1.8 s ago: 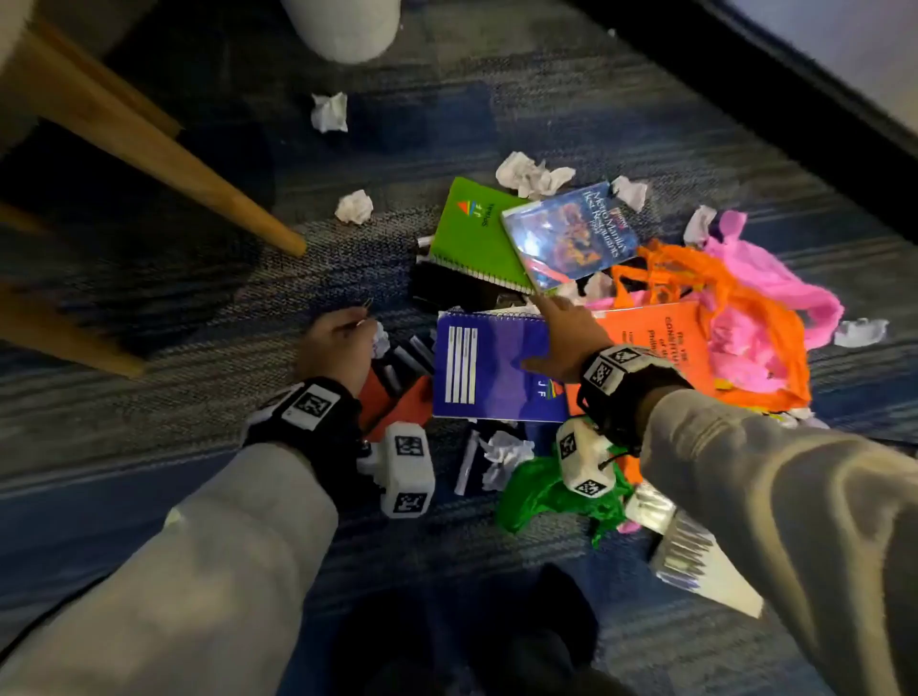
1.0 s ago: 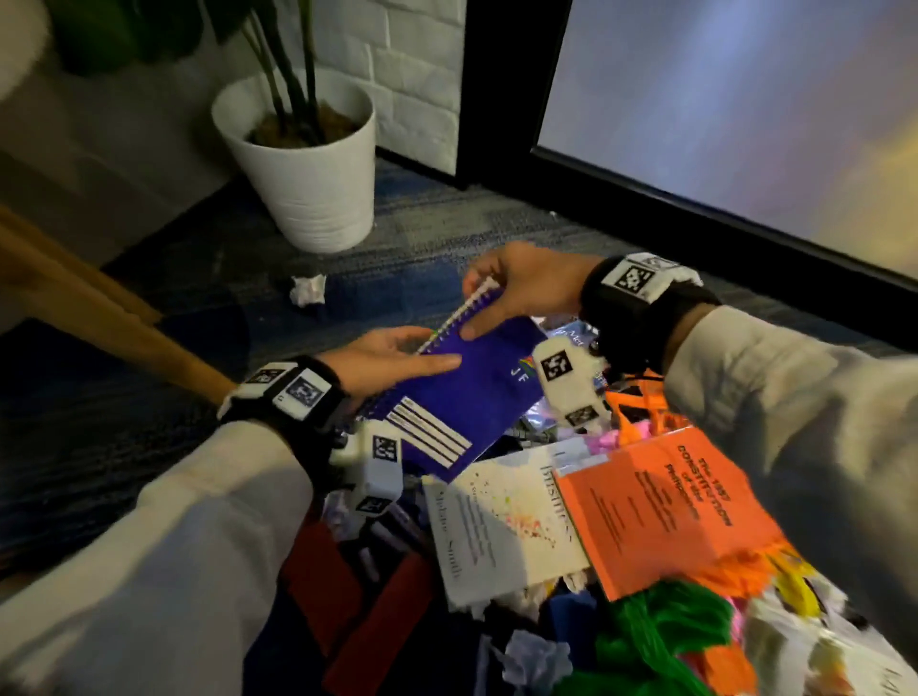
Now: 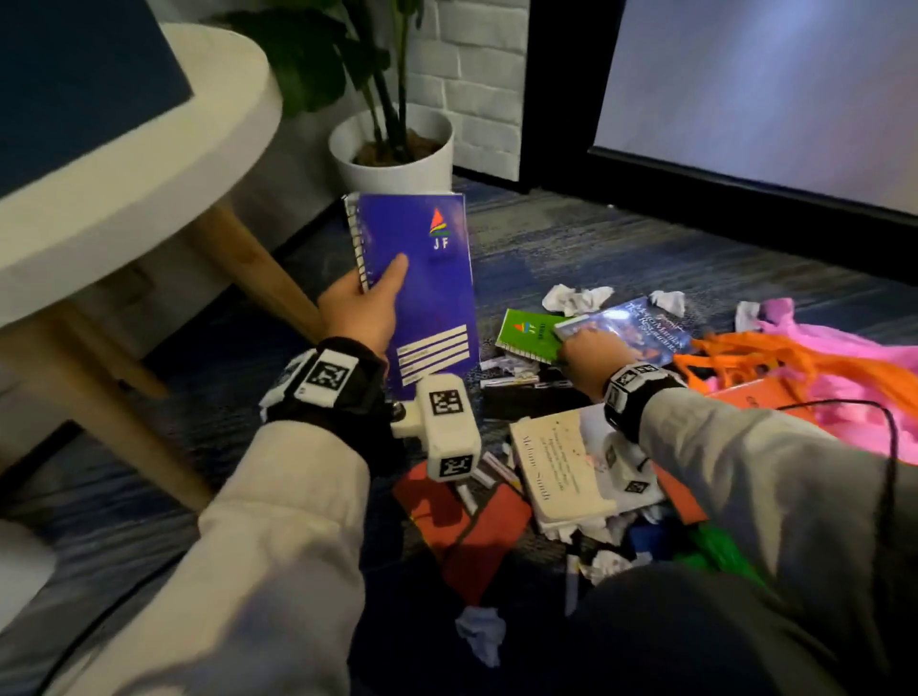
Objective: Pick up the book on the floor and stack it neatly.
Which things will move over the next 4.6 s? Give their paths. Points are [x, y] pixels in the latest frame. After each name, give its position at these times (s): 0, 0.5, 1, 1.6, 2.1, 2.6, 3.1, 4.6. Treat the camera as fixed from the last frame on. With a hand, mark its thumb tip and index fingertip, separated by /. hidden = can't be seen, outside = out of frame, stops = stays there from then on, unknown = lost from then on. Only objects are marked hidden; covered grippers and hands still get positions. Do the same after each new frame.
purple spiral notebook: [416, 291] [444, 291] [453, 257] [500, 335] [532, 387] [401, 269] [420, 277] [379, 211]
green spiral notebook: [532, 336] [604, 111] [505, 253] [512, 307] [536, 296] [484, 286] [496, 292] [412, 218]
Metro Manila's Best Restaurants book: [631, 330] [631, 330] [631, 330] [631, 330] [631, 330] [631, 330] [620, 344] [503, 268]
left hand: [411, 251]/[411, 262] [394, 257]/[408, 284] [479, 235]/[475, 226] unknown
right hand: [572, 362]/[571, 355] [634, 86]/[632, 94] [503, 284]/[492, 271] [524, 292]/[535, 267] [552, 263]/[551, 271] [578, 274]/[563, 296] [658, 351]/[655, 357] [531, 240]/[532, 251]

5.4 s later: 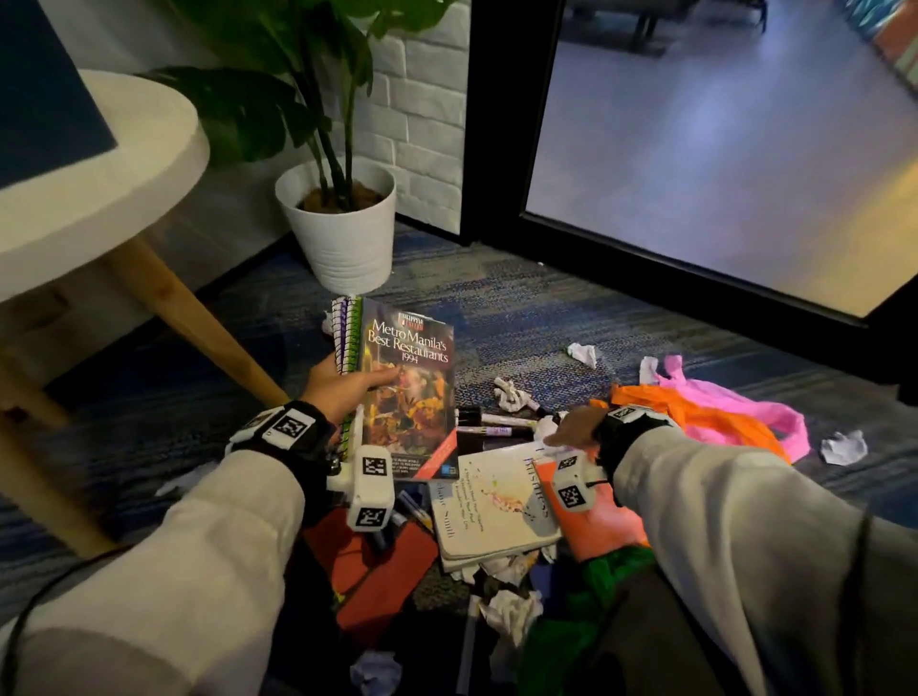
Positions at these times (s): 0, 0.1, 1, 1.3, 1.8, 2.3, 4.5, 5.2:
purple spiral notebook: [339, 330] [340, 332] [244, 323] [211, 311] [272, 325] [259, 326] [399, 305] [289, 296]
green spiral notebook: [354, 333] [355, 335] [263, 323] [233, 312] [289, 327] [279, 330] [413, 308] [304, 296]
Metro Manila's Best Restaurants book: [407, 390] [405, 389] [334, 377] [313, 369] [351, 389] [345, 379] [477, 368] [396, 342]
cream Unfinished Business book: [493, 502] [493, 502] [443, 492] [427, 539] [441, 522] [434, 483] [471, 276] [445, 434]
orange Constitution book: [595, 509] [595, 509] [595, 509] [595, 509] [595, 509] [595, 509] [608, 494] [579, 326]
left hand: [400, 376]/[388, 358] [397, 374]/[387, 356] [331, 364]/[310, 345] [308, 355]/[289, 338] [344, 370]/[334, 352] [323, 350]/[321, 349] [476, 344]/[434, 315] [397, 313]/[369, 311]
right hand: [543, 440]/[562, 443] [534, 443]/[562, 450] [470, 459]/[486, 444] [468, 432]/[467, 440] [474, 468]/[497, 453] [453, 408]/[462, 412] [674, 423]/[693, 414] [621, 204]/[598, 246]

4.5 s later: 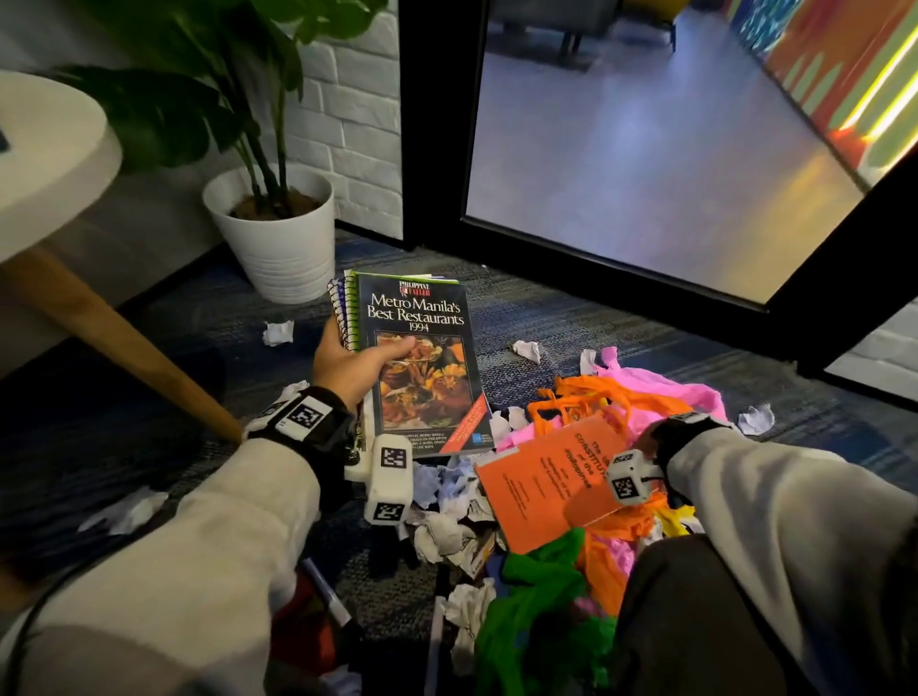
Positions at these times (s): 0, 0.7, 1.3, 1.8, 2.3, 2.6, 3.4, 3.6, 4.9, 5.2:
purple spiral notebook: [339, 309] [218, 303] [215, 289] [244, 282] [425, 260] [490, 285] [503, 307] [489, 303] [671, 432] [473, 286]
green spiral notebook: [353, 311] [235, 303] [236, 293] [266, 292] hidden hidden hidden hidden hidden hidden
Metro Manila's Best Restaurants book: [420, 366] [339, 341] [305, 367] [406, 437] [586, 410] [644, 432] [614, 479] [613, 474] [596, 513] [594, 517]
cream Unfinished Business book: [409, 277] [392, 430] hidden hidden hidden hidden hidden hidden hidden hidden
orange Constitution book: [556, 481] [510, 319] [419, 355] [366, 329] [528, 309] [588, 329] [581, 373] [572, 369] [567, 354] [574, 373]
Meat Dishes cookbook: hidden hidden hidden hidden [739, 619] [739, 619] [713, 606] [741, 560] [800, 333] [796, 317]
left hand: [418, 343]/[375, 317] [335, 315]/[307, 316] [291, 293]/[303, 317] [349, 313]/[327, 302] [508, 280]/[501, 277] [565, 304]/[579, 303] [571, 340]/[566, 337] [561, 333]/[550, 327] [526, 316]/[557, 312] [567, 337]/[526, 315]
right hand: [611, 408]/[628, 399] [541, 204]/[526, 244] [440, 229]/[434, 256] [402, 286]/[373, 339] [604, 258]/[565, 327] [678, 335]/[664, 380] [757, 577]/[766, 562] [759, 507]/[767, 506] [754, 238]/[690, 293] [636, 365]/[612, 337]

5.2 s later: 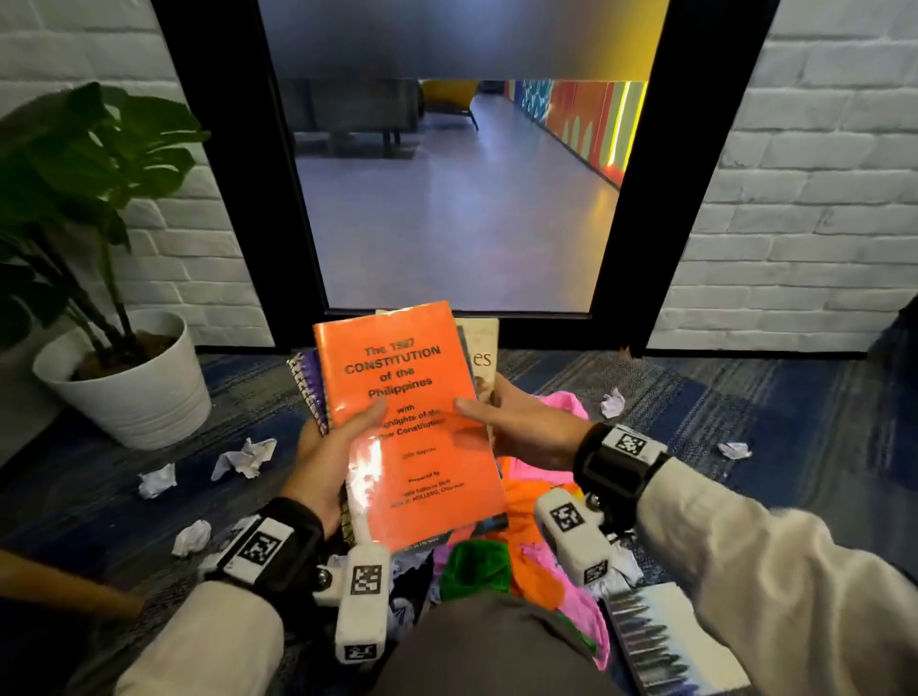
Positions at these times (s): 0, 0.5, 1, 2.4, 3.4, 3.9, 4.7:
purple spiral notebook: [310, 385] [323, 401] [291, 410] [245, 421] outside hidden hidden
Metro Manila's Best Restaurants book: [462, 534] [449, 555] [448, 507] [416, 522] [258, 538] outside hidden
orange Constitution book: [410, 426] [415, 437] [381, 424] [351, 440] [48, 225] hidden hidden
white notebook with pen pictures: [674, 641] [674, 641] [674, 641] [558, 413] [165, 395] outside hidden
left hand: [393, 401]/[371, 390] [395, 406]/[395, 400] [362, 396]/[364, 395] [326, 408]/[290, 417] [119, 353]/[38, 320] unknown
right hand: [452, 404]/[434, 388] [427, 362]/[408, 377] [652, 522]/[686, 544] [547, 341]/[538, 337] [144, 270]/[119, 294] unknown

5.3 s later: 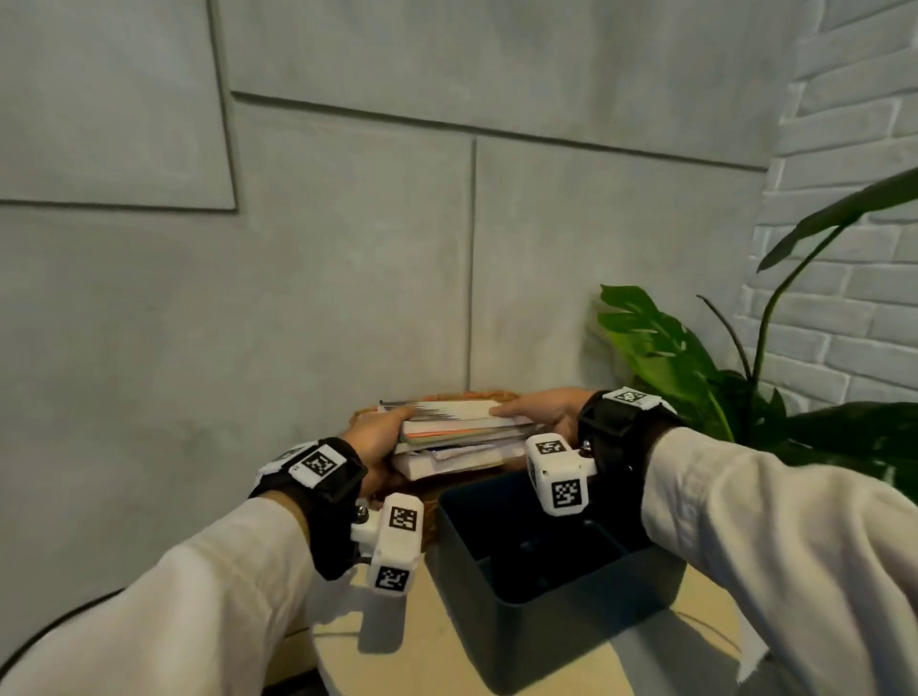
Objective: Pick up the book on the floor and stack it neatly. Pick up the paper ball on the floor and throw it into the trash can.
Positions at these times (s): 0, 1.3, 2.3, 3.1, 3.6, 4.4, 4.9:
white notebook with pen pictures: [459, 412] [520, 532] stops
left hand: [421, 413]/[430, 424] [549, 457]/[521, 389] outside outside outside outside outside
right hand: [494, 415]/[498, 430] [630, 420]/[661, 367] outside outside outside outside outside

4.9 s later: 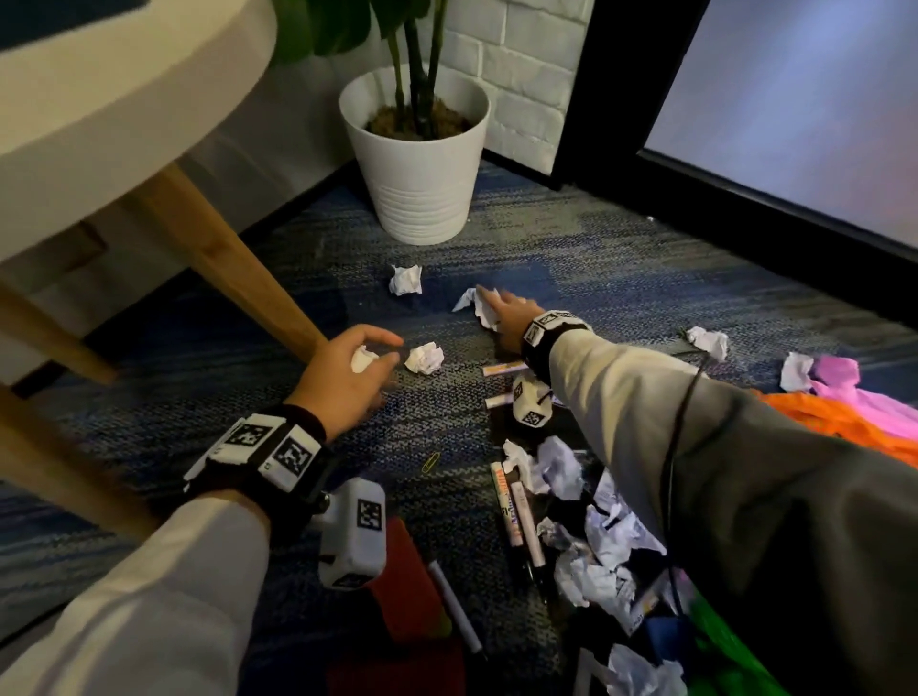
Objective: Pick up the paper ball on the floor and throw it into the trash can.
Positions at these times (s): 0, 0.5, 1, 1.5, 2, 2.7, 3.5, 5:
crumpled paper ball: [363, 359] [354, 350] [388, 333] hidden hidden hidden hidden hidden
large crumpled paper ball: [480, 306] [542, 348] [568, 357] [565, 359] [567, 359] [565, 358] hidden hidden
crumpled paper ball: [425, 359] [425, 359] [425, 359] [424, 353] [428, 331] [435, 297] hidden hidden
crumpled paper ball: [406, 280] [406, 280] [406, 280] [406, 280] [417, 276] [451, 322] hidden hidden
left hand: [395, 350]/[400, 343] [372, 344]/[390, 339] [429, 335]/[411, 334] [450, 350]/[429, 351] [438, 290]/[410, 256] [468, 313]/[460, 319] unknown
right hand: [501, 336]/[482, 284] [528, 349]/[544, 364] [563, 340]/[571, 360] [560, 337]/[570, 370] [561, 335]/[574, 366] [557, 339]/[565, 365] unknown

